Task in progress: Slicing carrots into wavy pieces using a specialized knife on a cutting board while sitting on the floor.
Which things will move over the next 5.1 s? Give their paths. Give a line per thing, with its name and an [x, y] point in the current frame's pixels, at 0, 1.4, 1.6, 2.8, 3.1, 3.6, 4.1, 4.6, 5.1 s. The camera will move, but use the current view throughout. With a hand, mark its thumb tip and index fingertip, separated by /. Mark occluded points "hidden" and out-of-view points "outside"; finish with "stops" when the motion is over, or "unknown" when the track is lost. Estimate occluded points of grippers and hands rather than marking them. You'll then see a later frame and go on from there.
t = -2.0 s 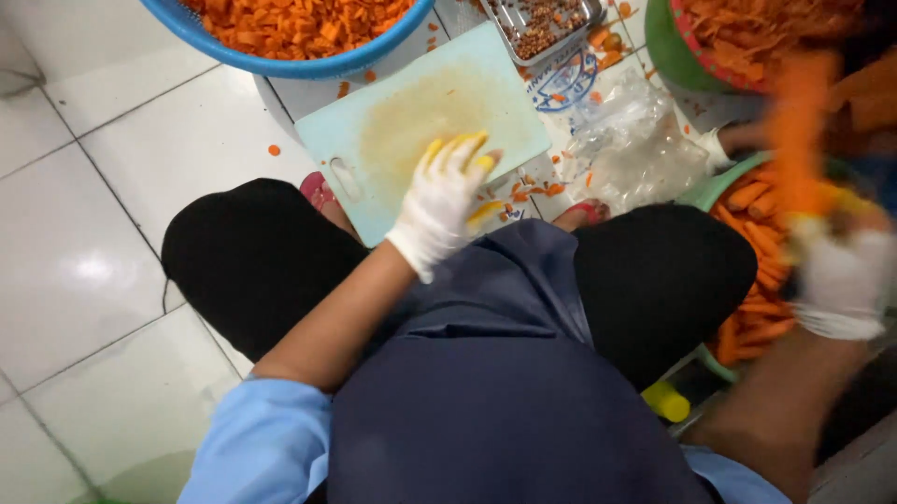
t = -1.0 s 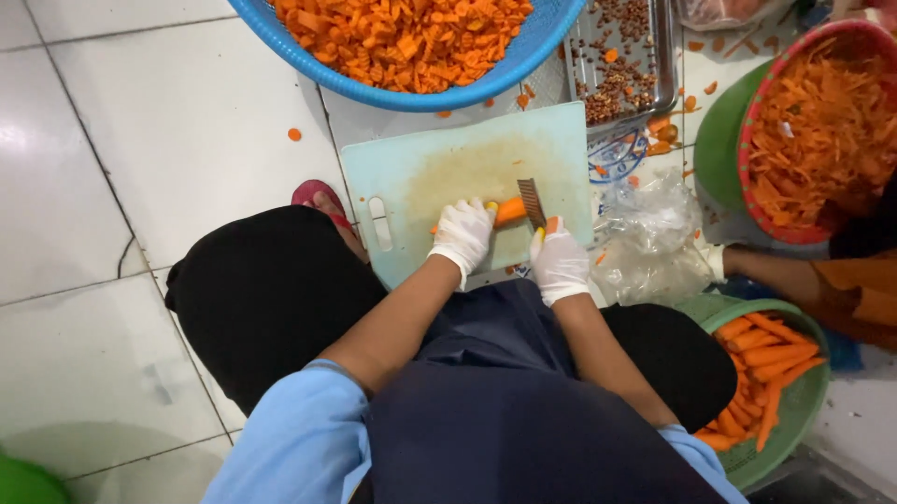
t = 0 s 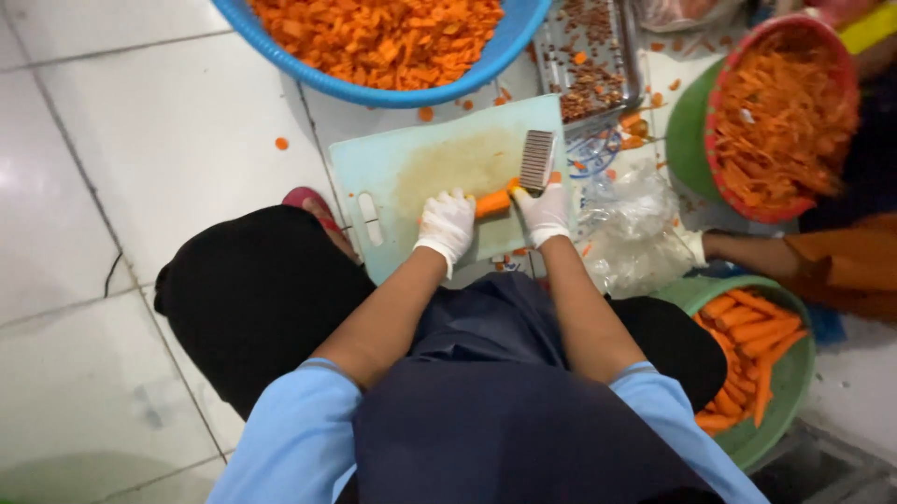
wavy knife with yellow handle: [535, 164] [560, 195] [533, 198] [529, 188] [521, 190] [510, 193] [518, 189] [508, 185] [515, 191]
left hand: [464, 199]/[464, 208] [488, 221]/[474, 215] [484, 220]/[470, 215] stops
right hand: [511, 190]/[538, 181] [563, 217]/[576, 218] [539, 219]/[554, 219] [533, 210]/[548, 206] [526, 212]/[539, 209] [513, 213]/[528, 211] [521, 211]/[540, 205] [510, 204]/[526, 201] [518, 214]/[537, 205]

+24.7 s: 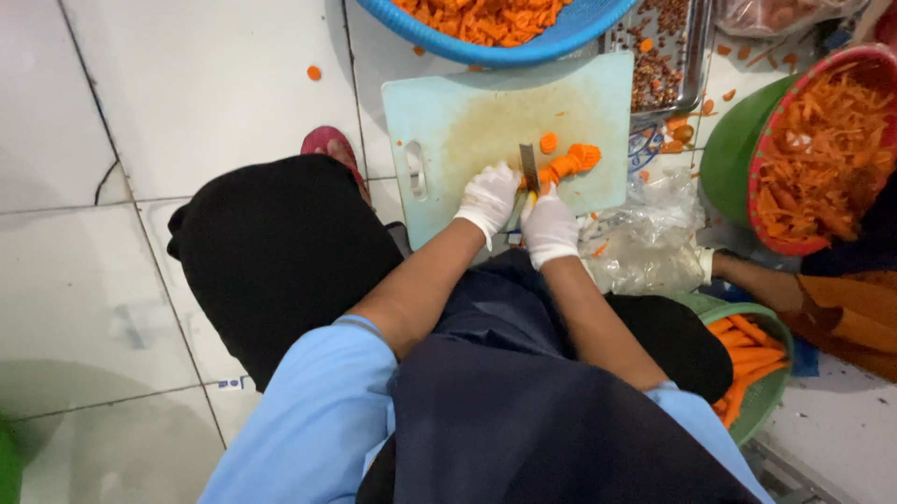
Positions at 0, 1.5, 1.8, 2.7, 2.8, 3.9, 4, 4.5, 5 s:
right hand: [531, 196]/[549, 194] [527, 191]/[544, 187] [532, 199]/[547, 198] [527, 193]/[544, 183] [533, 197]/[546, 193] [527, 194]/[542, 199] [527, 199]/[539, 203] [525, 198]/[536, 212] [522, 189]/[537, 190]

